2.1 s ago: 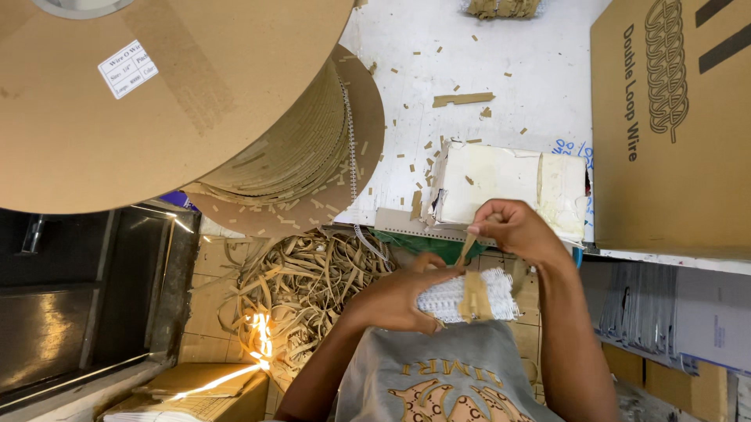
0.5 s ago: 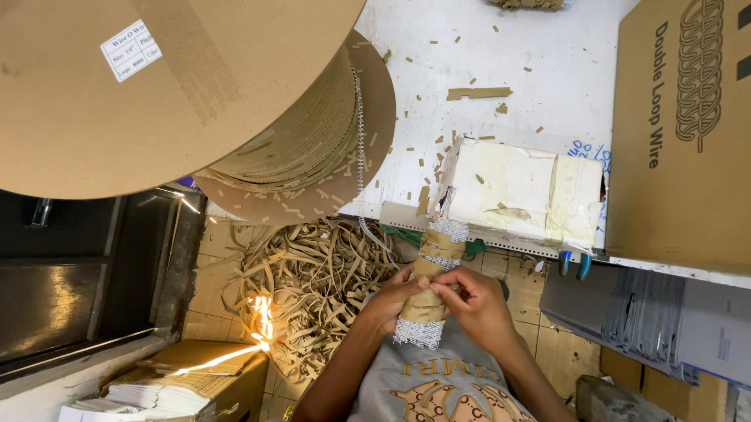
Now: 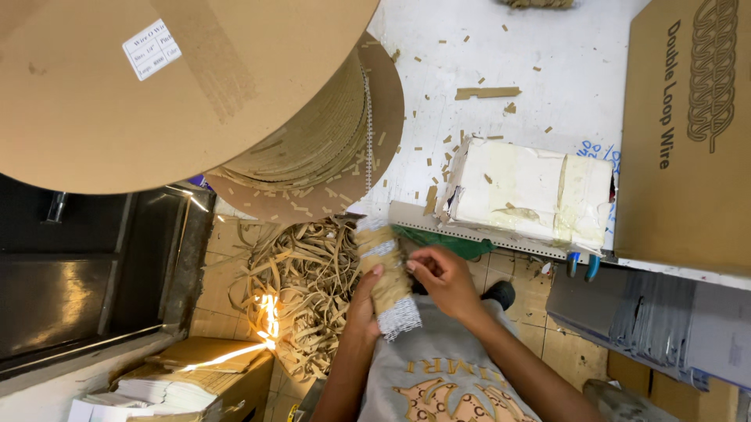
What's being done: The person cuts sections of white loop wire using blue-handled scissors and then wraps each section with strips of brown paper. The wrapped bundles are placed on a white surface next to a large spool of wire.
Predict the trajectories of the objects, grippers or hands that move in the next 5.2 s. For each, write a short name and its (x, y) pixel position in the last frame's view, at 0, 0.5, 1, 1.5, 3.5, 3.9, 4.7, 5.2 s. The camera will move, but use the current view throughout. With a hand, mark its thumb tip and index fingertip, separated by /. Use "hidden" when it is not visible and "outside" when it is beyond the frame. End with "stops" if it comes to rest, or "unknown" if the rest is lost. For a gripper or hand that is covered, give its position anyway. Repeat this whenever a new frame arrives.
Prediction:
paper-wrapped bundle of white loop wire: (387, 279) (327, 323) (339, 311) (332, 338) (422, 253) (423, 253) (443, 280) (448, 279)
long white loop wire strand: (368, 176) (368, 176) (351, 219) (349, 238) (375, 205) stops
left hand: (388, 268)/(396, 268) (319, 326)/(328, 314) (332, 311)/(340, 302) (325, 338)/(334, 328) (424, 253)/(426, 245) (428, 257)/(426, 246) (445, 288)/(435, 258) (449, 313)/(449, 254)
right hand: (412, 270)/(412, 264) (336, 168)/(330, 170) (342, 196)/(344, 203) (336, 161)/(343, 156) unknown

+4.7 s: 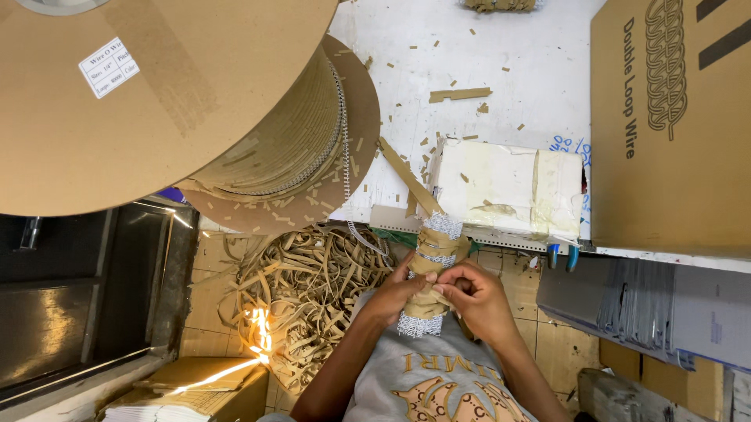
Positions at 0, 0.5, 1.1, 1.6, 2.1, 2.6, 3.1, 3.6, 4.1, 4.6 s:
paper-wrapped bundle of white loop wire: (432, 274) (436, 270) (454, 256) (459, 305) (463, 268) (445, 231) (427, 238) (441, 223) (432, 252) (423, 262)
long brown paper strip: (413, 185) (419, 191) (414, 190) (427, 217) (417, 202) (449, 243) (457, 272) (454, 219) (452, 285) (440, 264)
left hand: (434, 282)/(423, 254) (437, 305)/(436, 248) (454, 294)/(451, 236) (424, 335)/(456, 283) (460, 317)/(453, 245) (443, 230)/(454, 211) (436, 263)/(436, 218) (433, 224)/(438, 195) (430, 256)/(443, 231) (421, 260)/(444, 256)
right hand: (438, 293)/(440, 291) (472, 337)/(465, 324) (424, 318)/(431, 321) (483, 293)/(490, 300) (469, 313)/(481, 328) (454, 269)/(452, 284) (456, 289)/(443, 293) (433, 293)/(428, 293) (462, 269)/(469, 278) (455, 267)/(449, 273)

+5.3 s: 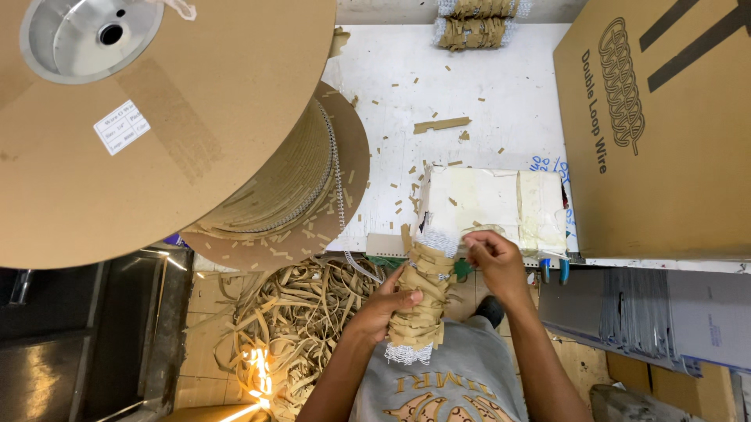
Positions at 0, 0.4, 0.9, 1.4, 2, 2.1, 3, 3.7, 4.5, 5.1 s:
paper-wrapped bundle of white loop wire: (422, 293) (406, 246) (476, 45) outside outside outside outside hidden hidden hidden
long white loop wire strand: (344, 237) (344, 237) (344, 237) (344, 237) (344, 237) (344, 237) (345, 250) (404, 287) (423, 304) (477, 311)
left hand: (428, 303)/(420, 265) (411, 259)/(391, 231) (459, 88)/(456, 42) outside outside (525, 7)/outside (366, 270)/(367, 282) (380, 252)/(390, 260) (492, 347)/(498, 340) (488, 346)/(490, 322)
right hand: (473, 251)/(466, 248) (514, 205)/(512, 202) (501, 190)/(520, 179) (506, 199)/(521, 186) (506, 198)/(519, 186) (507, 198)/(519, 185) (517, 198)/(518, 188) (417, 333)/(418, 331) (506, 352)/(496, 351) (478, 345)/(477, 337)

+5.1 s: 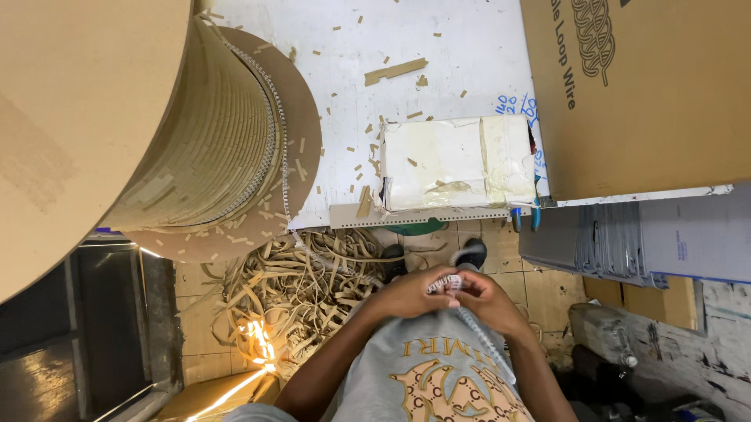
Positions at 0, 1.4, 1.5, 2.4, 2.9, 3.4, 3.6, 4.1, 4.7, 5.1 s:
blue-handled cutters: (527, 216) (527, 216) (527, 216) (527, 216) (527, 216) (527, 216) (527, 216) (530, 210) (572, 205) (674, 238)
long white loop wire strand: (440, 285) (405, 270) (394, 248) (457, 266) (438, 236) (436, 222) (426, 223) (434, 225) (429, 220) (430, 230)
left hand: (458, 311)/(460, 284) (388, 248)/(394, 251) (404, 267)/(412, 269) (442, 282)/(453, 278) (436, 252)/(437, 263) (437, 229)/(437, 246) (437, 226)/(442, 242) (435, 230)/(441, 239) (435, 231)/(432, 243) (433, 234)/(438, 240)
right hand: (451, 307)/(449, 299) (458, 300)/(454, 289) (454, 302)/(449, 284) (524, 221)/(514, 229) (507, 218)/(509, 223) (507, 220)/(515, 228) (515, 235)/(528, 243) (539, 229)/(542, 221) (600, 224)/(586, 205) (656, 228)/(634, 241)

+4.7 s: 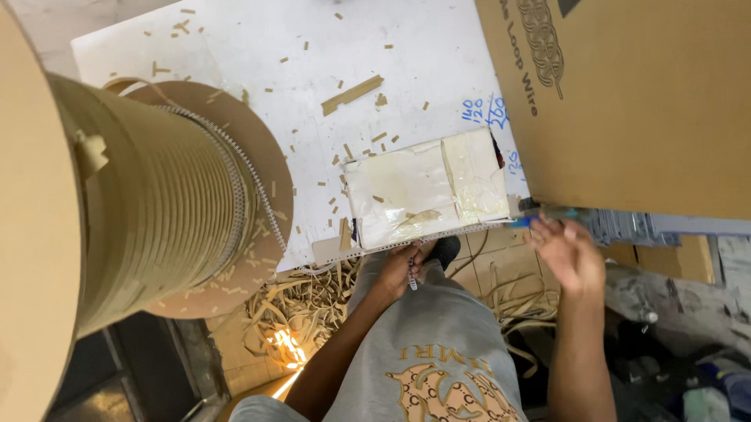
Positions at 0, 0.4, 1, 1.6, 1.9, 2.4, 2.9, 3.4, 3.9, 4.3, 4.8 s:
blue-handled cutters: (549, 218) (664, 233) (510, 301) (437, 258) (436, 258) (504, 242) (526, 246) (462, 273) (519, 240) (510, 248) (435, 253)
long white loop wire strand: (408, 249) (412, 257) (409, 249) (412, 266) (416, 266) (341, 269) (343, 280) (339, 281) (425, 258) (401, 248) (350, 273)
cut white loop wire section: hidden hidden hidden hidden hidden (462, 235) (468, 250) (418, 182) stops
left hand: (421, 250)/(418, 265) (419, 253)/(425, 259) (420, 247)/(419, 258) (422, 248)/(428, 258) (424, 248)/(431, 263) (430, 249)/(429, 253) (428, 264)/(430, 256) (449, 259)/(458, 266) (429, 275)/(428, 287) (423, 242)/(426, 263) (422, 249)/(427, 246)
right hand: (578, 241)/(564, 216) (644, 224)/(623, 239) (500, 306)/(495, 309) (436, 273)/(433, 266) (432, 272)/(434, 272) (503, 227)/(498, 238) (509, 236)/(512, 237) (443, 286)/(445, 283) (499, 226)/(511, 230) (497, 234)/(498, 249) (434, 268)/(437, 246)

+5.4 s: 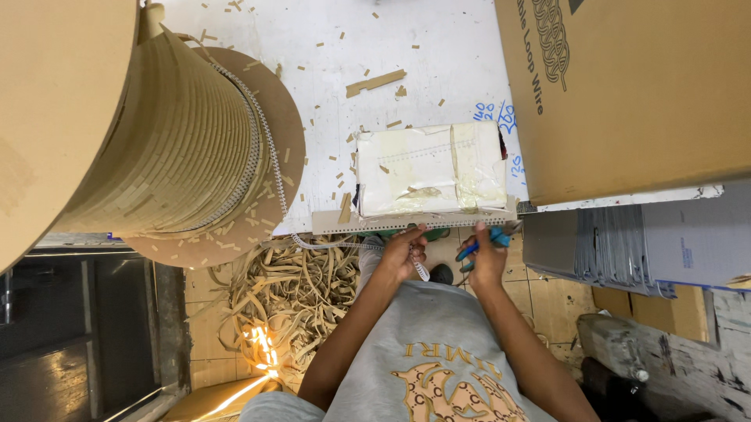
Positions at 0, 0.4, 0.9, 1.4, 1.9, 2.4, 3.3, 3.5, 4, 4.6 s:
blue-handled cutters: (488, 241) (511, 234) (522, 211) (460, 253) (514, 231) (479, 242) (434, 251) (480, 246) (513, 238) (451, 248)
long white loop wire strand: (346, 244) (342, 242) (326, 238) (338, 238) (405, 249) (344, 246) (342, 249) (342, 250) (339, 252) (334, 241)
cut white loop wire section: (460, 224) (464, 224) (452, 210) (433, 155) stops
cut white loop wire section: hidden hidden hidden hidden hidden hidden (463, 223) (463, 224) (461, 231) (429, 148)
left hand: (426, 230)/(426, 234) (427, 232)/(428, 231) (407, 216)/(407, 202) (449, 233)/(457, 259) (412, 264)/(404, 277) (413, 235)/(420, 238) (428, 227)/(427, 243) (429, 230)/(428, 234) (423, 240)/(426, 237) (434, 231)/(446, 240)
right hand: (480, 230)/(475, 245) (502, 219)/(497, 229) (508, 204)/(505, 204) (435, 262)/(440, 263) (497, 221)/(507, 225) (460, 249)/(464, 256) (421, 264)/(434, 270) (468, 239)/(465, 253) (500, 229)/(501, 235) (434, 258)/(434, 252)

